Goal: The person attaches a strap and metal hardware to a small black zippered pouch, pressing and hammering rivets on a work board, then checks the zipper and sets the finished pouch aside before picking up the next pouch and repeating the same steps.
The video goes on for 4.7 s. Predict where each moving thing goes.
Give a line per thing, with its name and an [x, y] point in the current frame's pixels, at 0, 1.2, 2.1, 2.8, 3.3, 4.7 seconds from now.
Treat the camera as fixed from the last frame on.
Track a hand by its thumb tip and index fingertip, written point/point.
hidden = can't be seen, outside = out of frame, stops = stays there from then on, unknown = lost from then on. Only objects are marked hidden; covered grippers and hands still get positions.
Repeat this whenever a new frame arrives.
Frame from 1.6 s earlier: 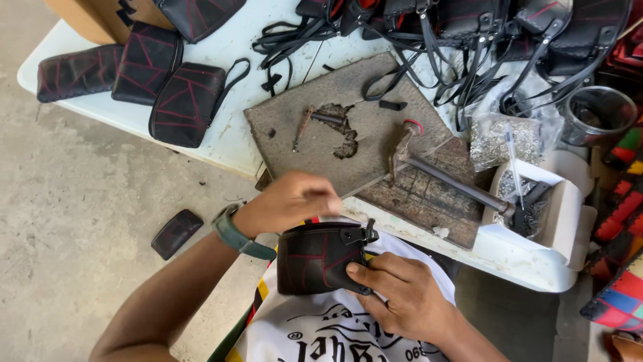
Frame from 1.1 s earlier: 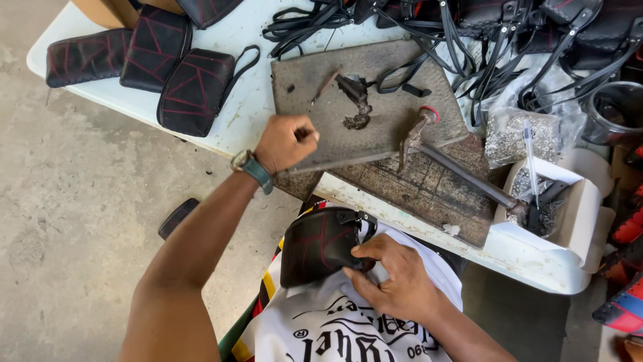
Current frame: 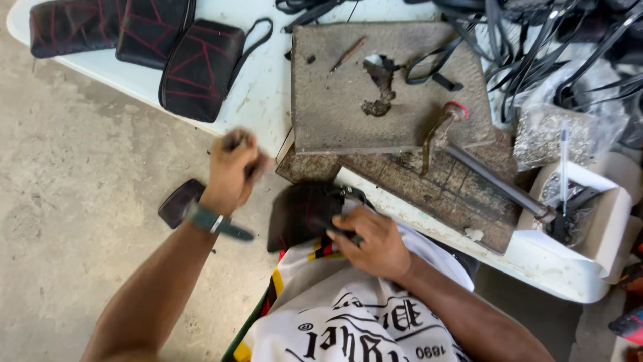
black zippered pouch with red stitching and wrist strap: [306, 214] [306, 209] [320, 212] [323, 213] [326, 208] [323, 218]
claw hammer with metal handle: [474, 167] [474, 167] [474, 167] [462, 157] hidden [464, 149]
thick metal rivet setter: [239, 144] [248, 181] [307, 191] [317, 206] [318, 205] [307, 138]
left hand: [259, 144]/[254, 146] [264, 186]/[265, 170] [315, 195]/[314, 186] [325, 200]/[323, 183] [328, 197]/[321, 186] [318, 209]/[328, 194]
right hand: [332, 236]/[339, 224] [341, 235]/[332, 225] [337, 235]/[322, 211] [463, 177]/[478, 152] outside [301, 168]/[296, 167]

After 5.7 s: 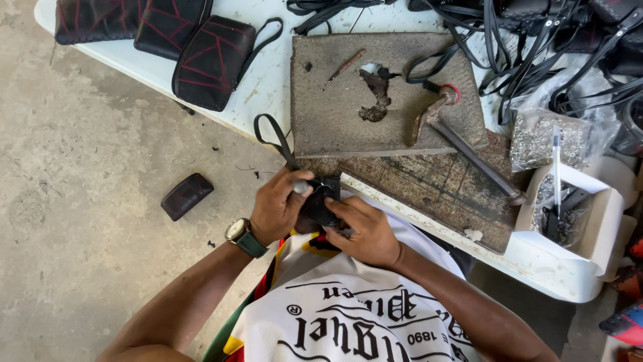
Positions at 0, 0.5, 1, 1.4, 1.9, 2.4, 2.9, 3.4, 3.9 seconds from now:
black zippered pouch with red stitching and wrist strap: [320, 206] [320, 201] [326, 196] [318, 206] [323, 202] [327, 198] [324, 202] [316, 197] [379, 193]
claw hammer with metal handle: [462, 147] [462, 147] [462, 147] [462, 147] [460, 136] [460, 140] [461, 144] [475, 168] [475, 168]
thick metal rivet setter: [301, 188] [291, 167] [313, 174] [314, 178] [321, 180] [325, 177] [322, 176] [300, 174] [349, 88]
left hand: [309, 187]/[309, 176] [303, 180]/[303, 169] [324, 188]/[320, 175] [320, 191]/[321, 178] [322, 192]/[325, 180] [325, 189]/[324, 174] [323, 191]/[324, 177] [309, 188]/[310, 180] [332, 110]/[324, 102]
right hand: [329, 229]/[328, 202] [328, 229]/[315, 207] [329, 229]/[315, 206] [332, 225]/[323, 197] [460, 148]/[473, 132] unknown

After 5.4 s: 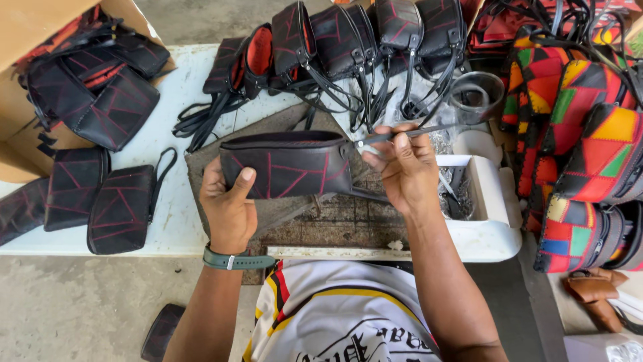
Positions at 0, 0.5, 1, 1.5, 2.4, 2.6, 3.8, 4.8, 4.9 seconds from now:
black zippered pouch with red stitching and wrist strap: [286, 166] [296, 171] [300, 175] [298, 162] [265, 144] [271, 155] [265, 155] [366, 14] [369, 16]
left hand: [251, 170]/[236, 151] [257, 175]/[244, 158] [254, 171]/[249, 155] [261, 171]/[267, 158] [224, 165]/[220, 153] [217, 157]/[223, 150] [216, 165]/[213, 155] [227, 214]/[225, 209] [200, 209]/[195, 204]
right hand: [394, 144]/[394, 132] [356, 185]/[364, 145] [374, 160]/[379, 139] [391, 39]/[374, 37] [440, 85]/[419, 85] [440, 79]/[419, 78] [374, 137]/[371, 95] [383, 33]/[383, 32] [392, 38]/[390, 42]

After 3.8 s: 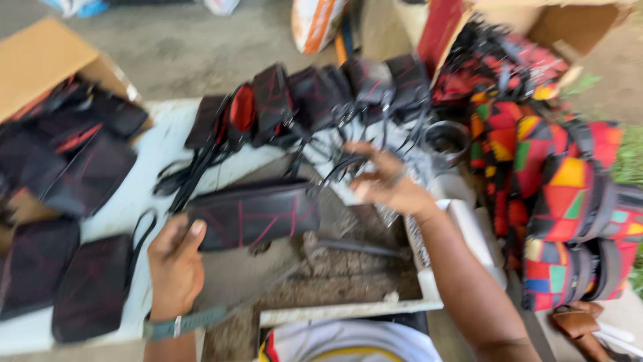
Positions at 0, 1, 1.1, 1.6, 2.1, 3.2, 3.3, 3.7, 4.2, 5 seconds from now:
black zippered pouch with red stitching and wrist strap: [254, 214] [332, 86] [335, 88] [352, 104] stops
black zippered pouch with red stitching: [92, 288] [92, 288] [92, 288] [107, 268] [182, 230] [301, 300] [299, 284] [230, 221] [293, 236] [304, 233]
clear ballpoint pen: [435, 238] [435, 238] [435, 238] [435, 238] [435, 238] [435, 238] [435, 238] [408, 204] [386, 214] [307, 247]
left hand: [201, 226]/[198, 215] [214, 276]/[211, 271] [185, 274]/[179, 270] [146, 292]/[55, 292] [199, 282]/[117, 253] [284, 354]/[295, 312] [282, 333]/[293, 301] [204, 243]/[217, 215] [287, 251]/[292, 226] [280, 216]/[296, 222]
right hand: [360, 189]/[352, 149] [357, 91]/[356, 90] [366, 95]/[364, 97] [416, 119]/[409, 118] [353, 209]/[349, 179] [335, 241]/[316, 244] [350, 235]/[339, 233] [417, 214]/[417, 203] [434, 219]/[442, 214] [312, 221]/[308, 212]

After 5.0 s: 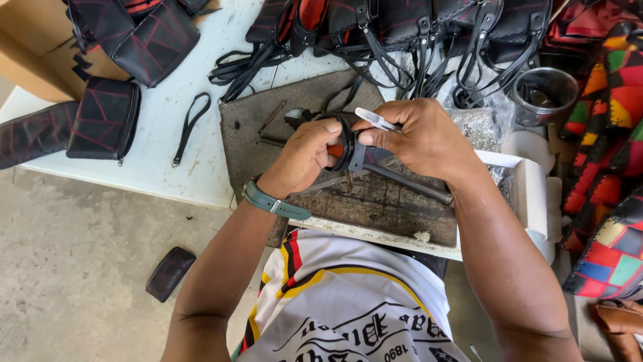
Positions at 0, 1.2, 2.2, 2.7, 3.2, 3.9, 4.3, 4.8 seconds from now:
black zippered pouch with red stitching: [354, 146] [355, 140] [357, 145] [368, 144] [376, 144] [375, 144] [373, 148] [376, 151]
clear ballpoint pen: [378, 121] [503, 155] [454, 197] [516, 194] [454, 218] [454, 220] [495, 208] [469, 212]
small black leather tab: [358, 156] [351, 148] [378, 166] [379, 157] [390, 165] [393, 163] [395, 167] [397, 169]
left hand: [331, 125]/[346, 137] [355, 143]/[361, 126] [377, 166]/[370, 166] [380, 161]/[383, 148] [394, 151]/[376, 155] [398, 154]/[381, 154] [396, 168]/[379, 170] [395, 175]/[377, 179]
right hand: [364, 137]/[362, 128] [447, 139]/[453, 137] [400, 172]/[414, 166] [425, 173]/[444, 167] [405, 188]/[423, 183] [406, 191]/[419, 187] [431, 182]/[450, 178] [417, 185]/[433, 182]

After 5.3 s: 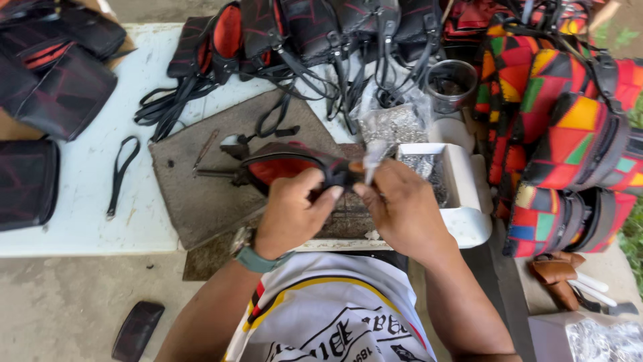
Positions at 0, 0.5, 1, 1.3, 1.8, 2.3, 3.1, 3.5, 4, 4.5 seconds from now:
black zippered pouch with red stitching: [301, 167] [315, 194] [273, 277] [272, 293] [252, 301] [245, 282] [256, 279] [256, 279] [260, 275] [261, 274]
worn gray work board: [233, 165] [233, 165] [233, 165] [233, 165] [240, 184] [245, 178] stops
thin rusty hole punch: [206, 148] [206, 148] [206, 148] [206, 148] [206, 148] [202, 164] [200, 197] [188, 194] [202, 250] [209, 253]
clear ballpoint pen: [373, 161] [443, 132] [410, 158] stops
left hand: [338, 190]/[322, 193] [317, 224]/[305, 217] [273, 247]/[294, 251] [181, 188]/[165, 213] [200, 225]/[193, 238] [222, 163]/[198, 178] [204, 175]/[206, 185] [212, 197]/[205, 187] [238, 256]/[232, 249] [243, 258]/[234, 253]
right hand: [364, 190]/[373, 177] [445, 164]/[456, 157] [312, 320]/[282, 289] [308, 315]/[292, 284] [283, 333]/[277, 306] [280, 302]/[263, 288] [284, 308]/[266, 290] [283, 309]/[267, 290] [280, 304]/[269, 284] [276, 303]/[267, 284]

